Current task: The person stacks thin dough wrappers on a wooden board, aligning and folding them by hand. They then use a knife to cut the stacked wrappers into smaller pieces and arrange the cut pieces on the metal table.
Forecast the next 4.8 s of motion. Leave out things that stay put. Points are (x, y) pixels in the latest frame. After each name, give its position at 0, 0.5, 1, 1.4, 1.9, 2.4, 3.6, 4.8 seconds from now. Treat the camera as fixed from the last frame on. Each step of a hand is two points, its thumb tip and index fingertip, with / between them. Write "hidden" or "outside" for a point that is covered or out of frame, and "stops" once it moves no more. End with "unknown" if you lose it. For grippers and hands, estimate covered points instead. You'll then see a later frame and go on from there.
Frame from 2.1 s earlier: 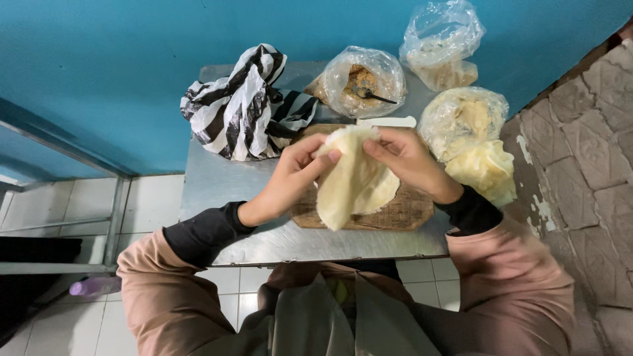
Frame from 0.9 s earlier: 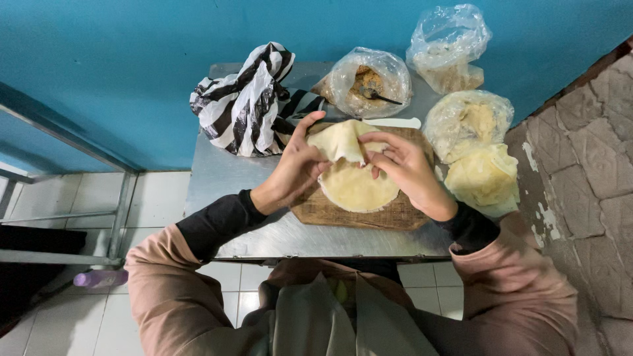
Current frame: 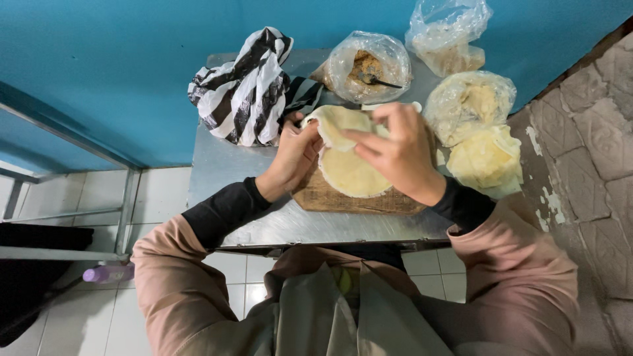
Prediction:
thin round dough wrapper: (338, 126) (330, 134) (332, 137) (331, 138) (330, 135) (331, 139) (340, 144) (351, 153)
thin round dough wrapper: (342, 126) (332, 134) (334, 137) (333, 138) (332, 135) (333, 139) (344, 144) (356, 153)
left hand: (315, 120)/(311, 110) (310, 134)/(329, 131) (319, 149)/(343, 148) (321, 153)/(341, 157) (329, 151)/(345, 146) (335, 157)/(342, 160) (329, 154)/(335, 140) (339, 161)/(331, 154)
right hand: (358, 145)/(348, 131) (328, 169)/(333, 148) (334, 160)/(346, 149) (335, 158)/(343, 149) (341, 153)/(341, 144) (341, 158)/(339, 150) (356, 142)/(361, 136) (363, 142)/(358, 142)

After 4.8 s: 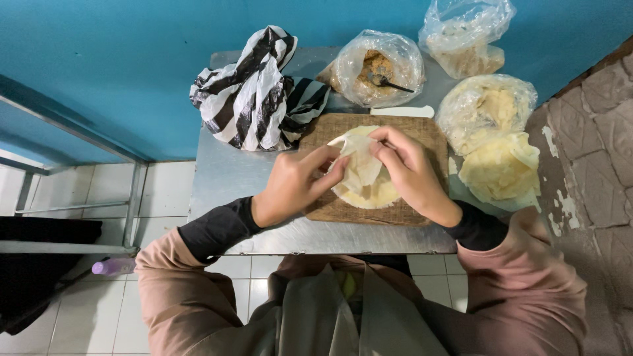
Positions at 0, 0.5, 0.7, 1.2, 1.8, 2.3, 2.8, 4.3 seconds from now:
thin round dough wrapper: (358, 158) (344, 173) (353, 185) (356, 194) (355, 186) (351, 195) (349, 195) (336, 165)
thin round dough wrapper: (363, 158) (347, 175) (361, 185) (364, 194) (365, 185) (358, 195) (359, 195) (359, 166)
left hand: (345, 167)/(338, 158) (356, 188)/(333, 169) (353, 170)/(336, 167) (359, 179)/(347, 178) (350, 170)/(337, 168) (356, 178)/(338, 169) (354, 181)/(348, 171) (323, 146)/(325, 151)
right hand: (371, 147)/(366, 146) (351, 172)/(354, 169) (360, 163)/(362, 166) (364, 168)/(367, 153) (369, 159)/(372, 156) (363, 173)/(363, 169) (358, 175)/(357, 171) (363, 144)/(363, 146)

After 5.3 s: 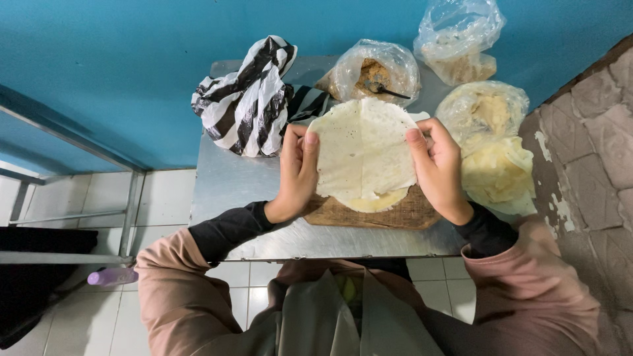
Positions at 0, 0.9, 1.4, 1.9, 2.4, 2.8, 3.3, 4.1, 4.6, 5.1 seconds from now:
thin round dough wrapper: (339, 151) (343, 153) (280, 160) (238, 204) (223, 191) (236, 193) (264, 180) (385, 137) (368, 171) (368, 170)
thin round dough wrapper: (388, 149) (429, 142) (455, 130) (418, 112) (365, 108) (369, 169) (367, 172) (367, 172) hidden hidden
left hand: (311, 136)/(314, 145) (299, 125)/(303, 133) (275, 147)/(276, 155) (239, 192)/(235, 182) (225, 181)/(226, 170) (235, 181)/(236, 172) (279, 167)/(281, 156) (372, 100)/(365, 93) (358, 130)/(350, 125) (356, 133)/(344, 128)
right hand: (411, 134)/(410, 140) (472, 116)/(468, 118) (468, 106)/(469, 106) (395, 73)/(402, 76) (372, 127)/(371, 118) (369, 177)/(356, 170) (359, 195)/(352, 167) (428, 125)/(423, 126) (391, 137)/(394, 133) (389, 138)/(396, 132)

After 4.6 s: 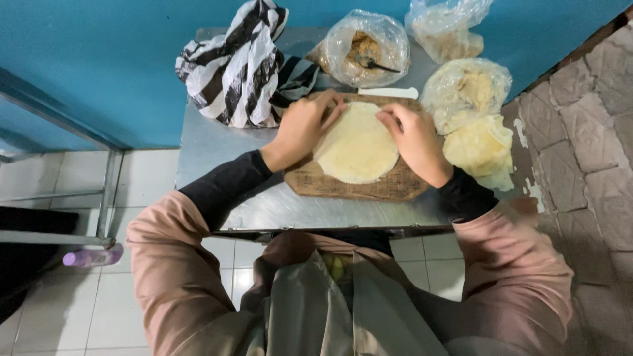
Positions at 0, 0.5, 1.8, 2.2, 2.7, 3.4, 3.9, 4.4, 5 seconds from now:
white-handled knife: (363, 92) (363, 92) (363, 92) (362, 94) (377, 92) (415, 147) (411, 142) (406, 136) (400, 139)
left hand: (347, 107)/(339, 101) (345, 110)/(333, 106) (345, 165)/(346, 150) (345, 167)/(348, 151) (343, 168)/(345, 152) (353, 175)/(352, 115) (361, 172)/(361, 137) (360, 178)/(362, 138) (361, 173)/(360, 138)
right hand: (379, 115)/(382, 111) (377, 116)/(384, 110) (392, 100)/(398, 88) (388, 105)/(391, 95) (412, 111)/(409, 101) (454, 173)/(442, 154) (433, 166)/(418, 146) (430, 164)/(413, 145) (429, 162)/(408, 153)

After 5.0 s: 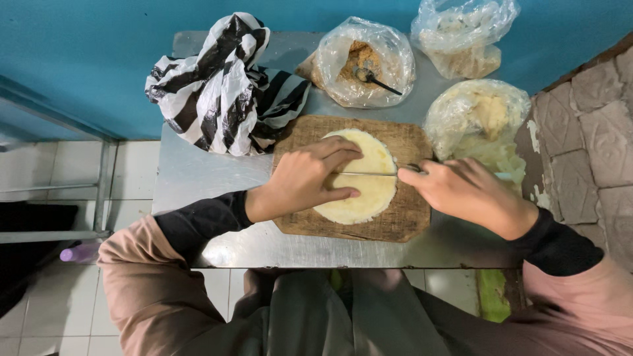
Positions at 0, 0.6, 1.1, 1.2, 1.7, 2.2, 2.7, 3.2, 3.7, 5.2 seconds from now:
white-handled knife: (398, 175) (400, 175) (395, 173) (395, 175) (397, 174) (397, 177) (412, 180) (447, 187) (445, 174) (408, 177)
left hand: (357, 194)/(357, 156) (358, 198)/(352, 163) (355, 196)/(354, 160) (356, 195)/(353, 160) (353, 196)/(351, 160) (352, 194)/(352, 160) (355, 192)/(353, 159) (358, 192)/(356, 158) (351, 197)/(363, 150) (348, 204)/(357, 160)
right hand: (430, 183)/(408, 172) (431, 181)/(405, 168) (420, 179)/(402, 171) (420, 179)/(402, 169) (419, 182)/(397, 167) (425, 185)/(403, 175) (445, 186)/(419, 173) (487, 205)/(466, 190) (454, 191)/(453, 174) (443, 189)/(426, 181)

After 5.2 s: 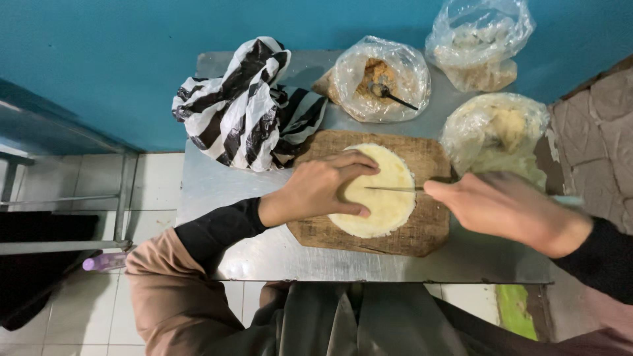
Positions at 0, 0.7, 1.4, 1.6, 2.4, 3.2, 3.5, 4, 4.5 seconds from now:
white-handled knife: (424, 189) (479, 199) (518, 202) (437, 193) (381, 193) (379, 201) (390, 203) (368, 201) (366, 201)
left hand: (364, 216)/(372, 173) (369, 213)/(376, 168) (367, 211)/(382, 161) (364, 214)/(376, 141) (365, 221)/(376, 145) (365, 230)/(381, 143) (362, 233)/(376, 144) (357, 233)/(367, 139) (359, 235)/(371, 141)
right hand: (460, 201)/(442, 193) (516, 213)/(496, 201) (533, 217)/(534, 216) (452, 211)/(438, 192) (403, 203)/(390, 193) (410, 210)/(383, 196) (424, 214)/(393, 199) (404, 211)/(378, 197) (400, 214)/(373, 198)

